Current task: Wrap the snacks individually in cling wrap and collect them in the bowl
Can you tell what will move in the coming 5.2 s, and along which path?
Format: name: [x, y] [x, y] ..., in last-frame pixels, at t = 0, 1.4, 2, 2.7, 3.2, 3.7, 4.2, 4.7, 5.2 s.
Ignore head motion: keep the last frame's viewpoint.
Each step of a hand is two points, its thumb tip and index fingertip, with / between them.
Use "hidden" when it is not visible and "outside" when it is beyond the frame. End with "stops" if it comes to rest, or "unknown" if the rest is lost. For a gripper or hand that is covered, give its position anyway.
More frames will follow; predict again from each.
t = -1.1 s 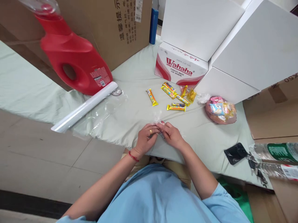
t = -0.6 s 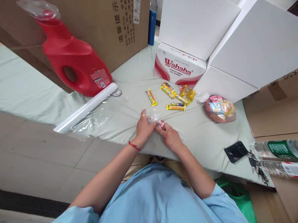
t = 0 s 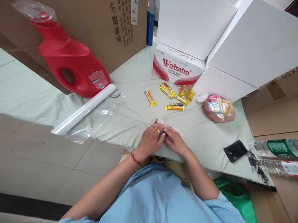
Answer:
red patterned snack packet in cling wrap: [163, 129] hidden [170, 137] [239, 104] [217, 99] [219, 98] stops
clear cling wrap sheet: [202, 97] [202, 97] [202, 97] [202, 97] [202, 97] [202, 97] [190, 106] [173, 118] [168, 121]
left hand: [163, 134]/[166, 127] [158, 152]/[164, 150] [162, 136]/[160, 131] [149, 134]/[151, 133] [150, 135]/[154, 133] [151, 136]/[155, 134] [141, 147]/[146, 148] [151, 133]/[152, 130] [166, 124]/[163, 127]
right hand: [164, 136]/[159, 133] [150, 130]/[153, 126] [176, 133]/[174, 128] [241, 105]/[240, 103] [219, 97]/[218, 96] [212, 97]/[209, 95] [204, 97]/[202, 97] [179, 118]/[180, 118] [176, 120]/[177, 120]

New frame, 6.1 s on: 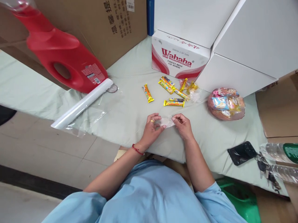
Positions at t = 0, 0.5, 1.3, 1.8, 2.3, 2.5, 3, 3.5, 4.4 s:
clear cling wrap sheet: [167, 122] [168, 115] [160, 120] [164, 123] [168, 116] [169, 121] [164, 120] [164, 126] [156, 137]
left hand: [163, 124]/[160, 121] [155, 118]/[154, 119] [162, 123]/[159, 123] [160, 126]/[159, 127] [152, 121]/[150, 121] [156, 123]/[155, 123] [150, 121]/[151, 123] [144, 122]/[143, 125] [146, 126]/[145, 122]
right hand: [173, 117]/[174, 119] [182, 115]/[183, 117] [168, 125]/[163, 126] [168, 122]/[168, 121] [186, 112]/[187, 111] [183, 112]/[181, 113] [152, 125]/[150, 124] [182, 128]/[180, 128] [167, 132]/[165, 130]

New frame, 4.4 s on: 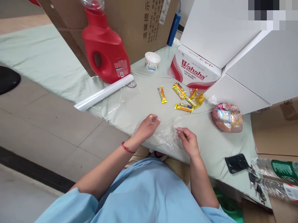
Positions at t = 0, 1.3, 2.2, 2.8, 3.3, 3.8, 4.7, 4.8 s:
clear cling wrap sheet: [167, 135] [180, 132] [179, 129] [176, 133] [174, 132] stops
wide translucent yellow snack packet: [199, 100] [199, 100] [199, 98] [178, 125] [182, 124] [180, 124] stops
left hand: [161, 123]/[159, 119] [167, 123]/[170, 117] stops
right hand: [179, 131]/[176, 130] [206, 122]/[205, 121] [198, 101]/[202, 97] [185, 124]/[186, 121] [181, 128]/[182, 121] [186, 124]/[186, 121] [178, 129]/[178, 118] [176, 129]/[178, 118]

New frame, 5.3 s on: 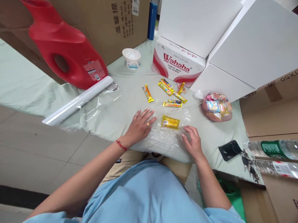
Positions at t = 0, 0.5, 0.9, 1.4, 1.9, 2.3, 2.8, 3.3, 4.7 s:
clear cling wrap sheet: [169, 131] [169, 128] [172, 128] [171, 123] [169, 118] [168, 118] [169, 116] [167, 115] [180, 123]
left hand: [150, 126]/[157, 119] [147, 126]/[152, 120] [156, 127]/[161, 123] [140, 129]/[157, 124] [148, 112]/[144, 119] [135, 107]/[136, 107] [168, 124]/[173, 122] [169, 124]/[171, 124] [175, 127]/[175, 123]
right hand: [181, 135]/[181, 127] [183, 142]/[179, 139] [184, 140]/[180, 139] [187, 127]/[183, 127] [186, 118]/[185, 120] [189, 112]/[187, 113] [174, 108]/[173, 103] [174, 104]/[172, 105] [174, 132]/[168, 133]

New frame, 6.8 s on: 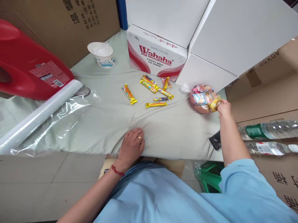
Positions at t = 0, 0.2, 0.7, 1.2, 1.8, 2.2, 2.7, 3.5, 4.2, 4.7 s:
clear cling wrap sheet: [215, 104] [212, 103] [212, 105] [236, 90] stops
wide translucent yellow snack packet: [215, 104] [212, 103] [212, 105] [236, 90] stops
pink bowl of snacks: [203, 100] [203, 100] [203, 100] [200, 104] [202, 103] [211, 104] [224, 103] [225, 95] stops
right hand: [219, 100]/[217, 100] [217, 103]/[216, 100] [221, 101]/[220, 98] [199, 93]/[199, 90] [190, 105]/[192, 102] [208, 115]/[208, 115] [223, 113]/[224, 112] [220, 101]/[221, 100] [219, 99]/[221, 93] [189, 92]/[191, 82]

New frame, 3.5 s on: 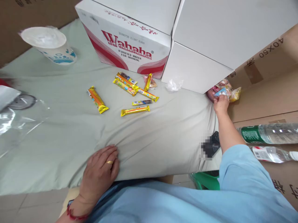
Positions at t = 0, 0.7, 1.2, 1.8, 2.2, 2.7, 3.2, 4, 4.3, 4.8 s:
clear cling wrap sheet: [174, 85] [174, 85] [173, 86] [166, 100] [134, 125] [132, 117] [133, 130] [125, 132] [126, 133] [122, 131]
left hand: [116, 158]/[122, 152] [115, 158]/[121, 153] [115, 157]/[121, 153] [113, 154]/[119, 149] [128, 121]/[127, 114] [120, 121]/[117, 120] [129, 129]/[130, 131] [95, 132]/[93, 140] [93, 130]/[94, 138] [76, 122]/[97, 128]
right hand: [215, 100]/[216, 98] [213, 97]/[215, 91] [179, 91]/[180, 79] [169, 114]/[172, 112] [139, 133]/[142, 131] [140, 133]/[144, 121] [158, 119]/[145, 122] [159, 118]/[162, 117] [159, 116]/[161, 116] [151, 125]/[152, 121]

